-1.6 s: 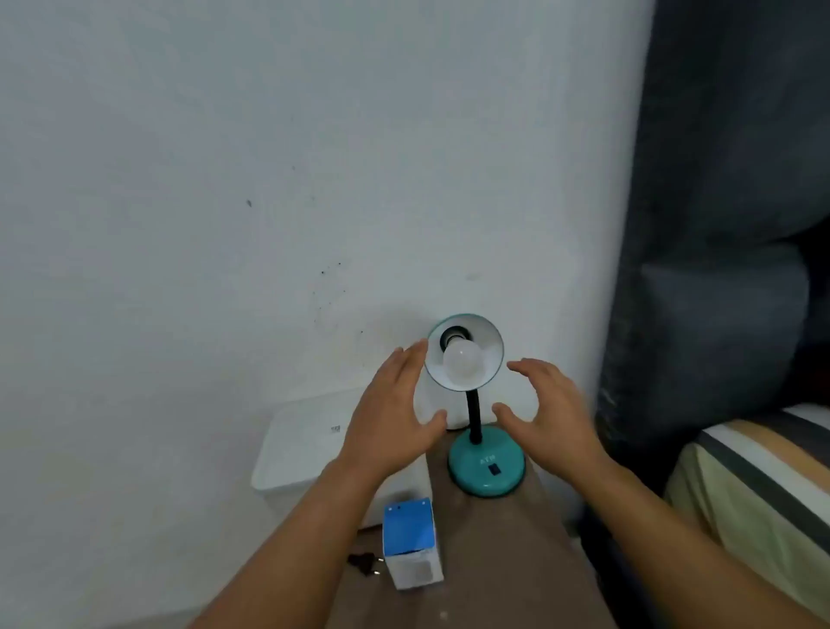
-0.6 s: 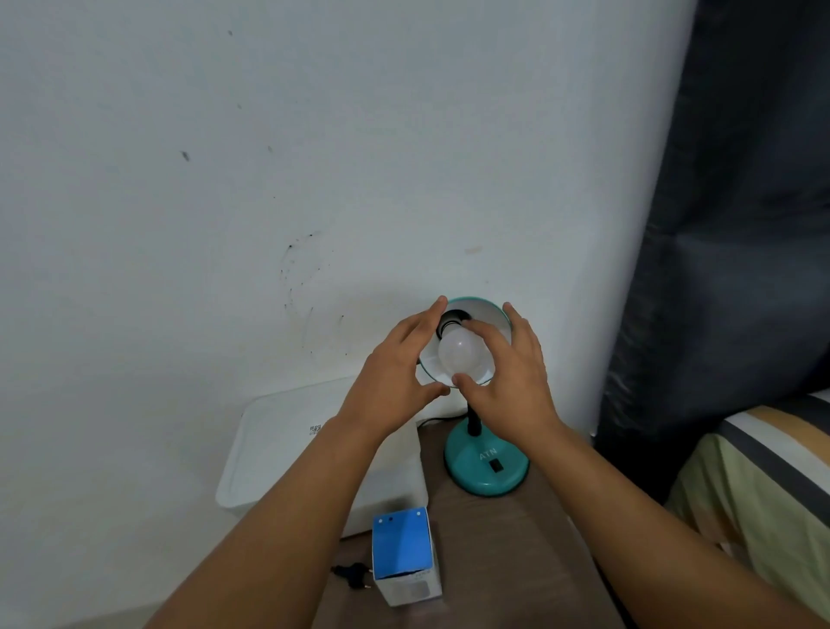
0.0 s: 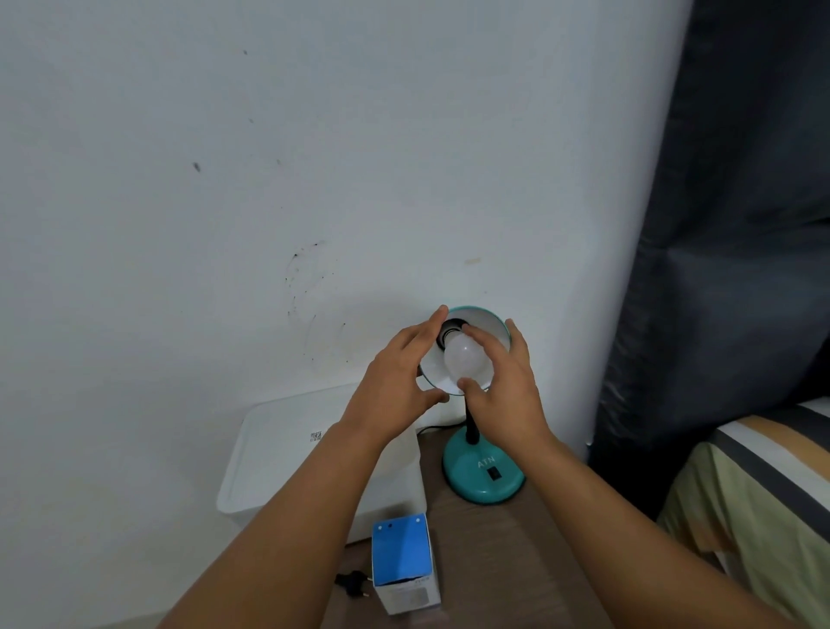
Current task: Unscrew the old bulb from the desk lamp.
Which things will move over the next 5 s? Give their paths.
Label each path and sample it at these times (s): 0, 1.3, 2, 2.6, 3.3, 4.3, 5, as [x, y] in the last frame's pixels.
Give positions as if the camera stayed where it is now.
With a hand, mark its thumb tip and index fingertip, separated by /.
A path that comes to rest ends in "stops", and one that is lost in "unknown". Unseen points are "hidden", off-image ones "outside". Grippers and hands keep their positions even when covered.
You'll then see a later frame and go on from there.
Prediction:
white light bulb: [464, 354] [460, 357] [463, 357] [463, 358] [465, 357] [472, 356] [512, 431]
left hand: [454, 391]/[439, 305] [450, 390]/[438, 306] [452, 386]/[439, 307] [454, 385]/[440, 305] [453, 388]/[440, 306] [451, 391]/[439, 307] [440, 443]/[404, 372]
right hand: [463, 377]/[468, 324] [445, 375]/[471, 331] [445, 383]/[469, 326] [442, 374]/[487, 334] [459, 381]/[477, 324] [459, 378]/[487, 330] [495, 456]/[528, 402]

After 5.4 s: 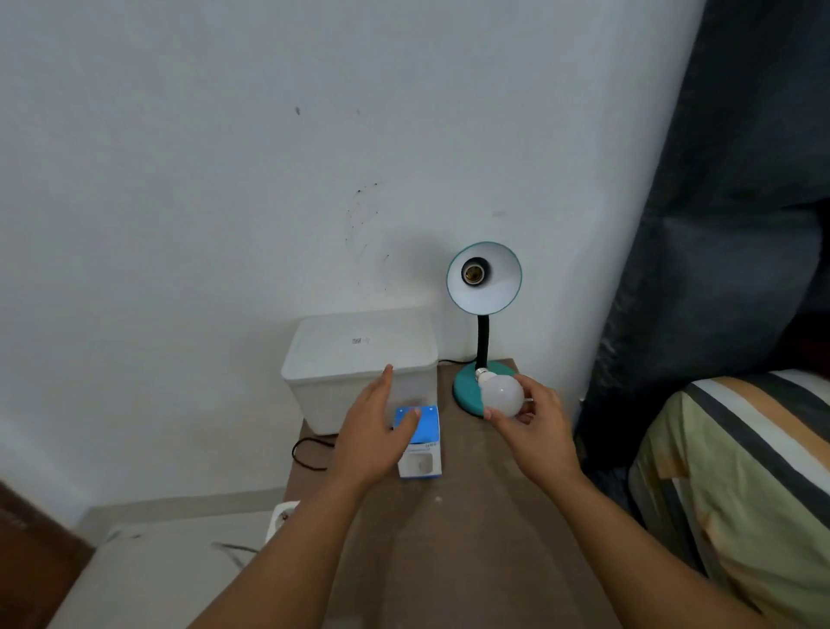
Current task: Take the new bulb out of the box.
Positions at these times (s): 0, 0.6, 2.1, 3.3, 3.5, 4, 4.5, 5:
white light bulb: [499, 393] [486, 433] [458, 432] stops
blue and white bulb carton: [419, 441] [419, 441] [414, 433] [413, 432] [412, 430] [412, 428] stops
left hand: [416, 407]/[385, 363] [416, 495]/[381, 450] [440, 448]/[409, 432] [439, 447]/[404, 435] [440, 444]/[403, 435] [438, 445]/[398, 415] [439, 444]/[390, 384] [439, 443]/[389, 380]
right hand: [486, 412]/[510, 378] [478, 453]/[493, 421] [441, 438]/[431, 417] [427, 436]/[430, 432] [429, 430]/[431, 430] [433, 406]/[424, 392] [436, 399]/[421, 371] [428, 418]/[433, 395]

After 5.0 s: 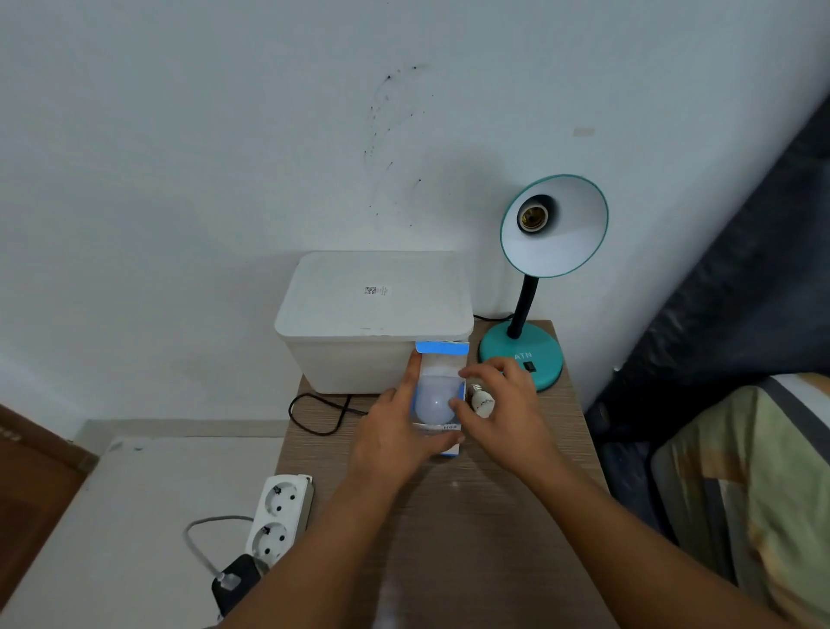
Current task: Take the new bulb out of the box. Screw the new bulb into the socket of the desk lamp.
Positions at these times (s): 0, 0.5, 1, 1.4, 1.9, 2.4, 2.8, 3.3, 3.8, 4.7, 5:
white light bulb: [437, 403] [438, 399] [445, 386] [488, 364] [506, 356] [511, 363] [518, 364] [533, 361] [582, 282] [550, 231] [547, 232]
left hand: [465, 429]/[409, 346] [460, 428]/[408, 348] [459, 430]/[407, 349] [460, 430]/[405, 350] [460, 431]/[406, 350] [461, 436]/[416, 369] [443, 408]/[413, 370] [438, 403]/[414, 362] [500, 330]/[484, 270] [540, 272]/[531, 173] [537, 276]/[530, 175]
right hand: [454, 399]/[462, 370] [423, 409]/[449, 383] [438, 399]/[458, 368] [485, 372]/[509, 346] [504, 361]/[530, 341] [510, 365]/[534, 345] [517, 369]/[542, 343] [528, 372]/[552, 335] [563, 306]/[605, 267] [535, 256]/[563, 210] [542, 260]/[564, 204]

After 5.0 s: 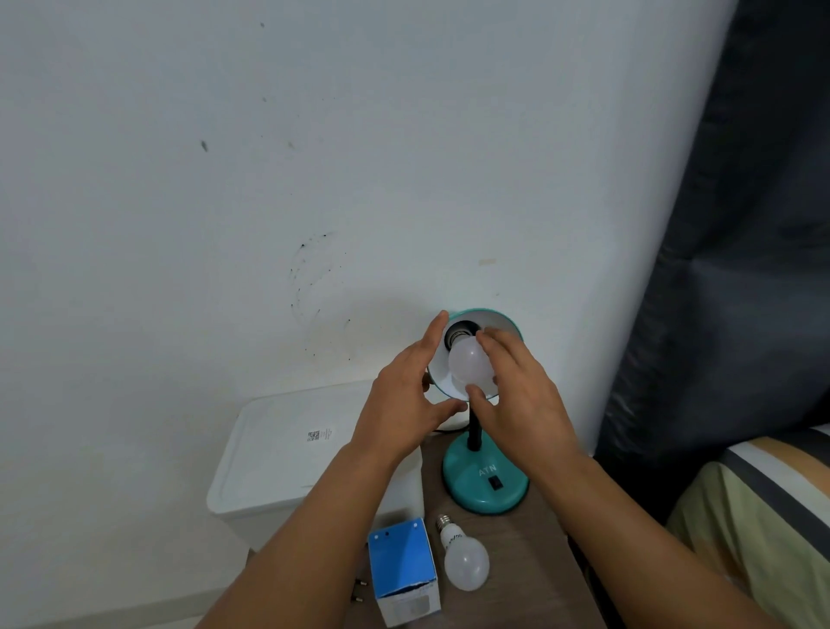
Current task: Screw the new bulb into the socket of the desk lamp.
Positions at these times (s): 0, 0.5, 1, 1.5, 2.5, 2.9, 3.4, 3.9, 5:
right hand: [472, 385]/[480, 332] [476, 388]/[465, 336] [463, 385]/[466, 334] [458, 388]/[463, 338] [470, 387]/[476, 340] [464, 375]/[467, 333] [468, 378]/[486, 341] [458, 375]/[476, 334] [467, 368]/[493, 336]

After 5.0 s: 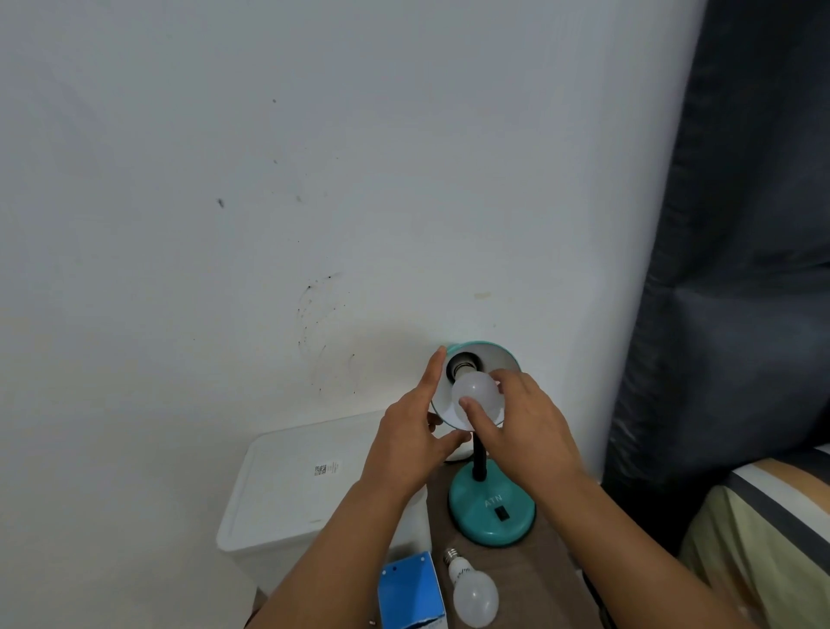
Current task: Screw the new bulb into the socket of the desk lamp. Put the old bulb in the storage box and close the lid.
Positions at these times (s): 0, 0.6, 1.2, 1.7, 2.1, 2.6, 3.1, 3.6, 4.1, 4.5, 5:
white storage box lid: [322, 476] [322, 476] [322, 476] [322, 476] [322, 476] [322, 476] [322, 476] [322, 476] [322, 475] [320, 462] [344, 576]
left hand: [473, 426]/[442, 347] [474, 426]/[442, 346] [475, 427]/[440, 346] [473, 426]/[439, 346] [475, 427]/[439, 346] [471, 426]/[433, 349] [428, 451]/[398, 380] [306, 535]/[228, 475] [289, 543]/[242, 478] [282, 541]/[214, 470] outside/[200, 596]
right hand: [467, 399]/[491, 367] [465, 413]/[474, 366] [463, 402]/[486, 364] [462, 415]/[470, 363] [463, 414]/[473, 362] [461, 400]/[487, 369] [458, 457]/[463, 412] [369, 537]/[414, 440] [359, 534]/[416, 437] [357, 527]/[412, 424] outside/[438, 536]

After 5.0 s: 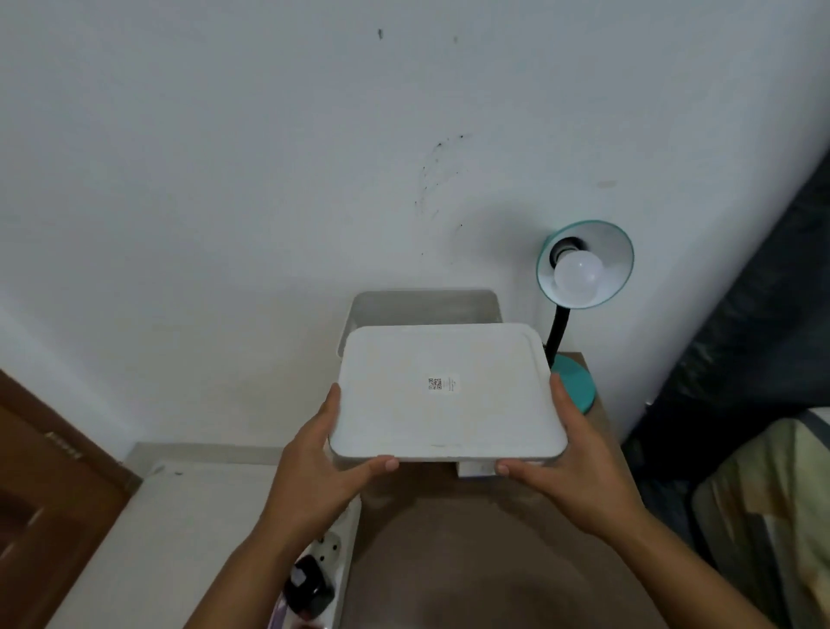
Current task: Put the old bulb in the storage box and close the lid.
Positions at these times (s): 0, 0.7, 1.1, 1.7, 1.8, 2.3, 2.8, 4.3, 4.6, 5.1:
white light bulb: [530, 445] [530, 445] [530, 445] [530, 445] [530, 445] [530, 445] [530, 445] [463, 328] [460, 339] [451, 345]
white storage box lid: [446, 390] [497, 546] [502, 579] [490, 578] [491, 578] [501, 581] stops
left hand: [396, 459]/[338, 375] outside/[379, 553] outside/[387, 584] outside/[384, 587] outside/[384, 587] [447, 562]/[395, 491] [398, 376]/[345, 335] [385, 360]/[340, 333] [384, 362]/[340, 334] [387, 386]/[333, 332]
right hand: [503, 465]/[541, 370] outside/[628, 552] outside/[618, 591] outside/[608, 593] outside/[609, 592] [571, 601]/[601, 528] [518, 454]/[529, 415] [458, 347]/[458, 312] [453, 357]/[456, 325] [493, 350]/[495, 312]

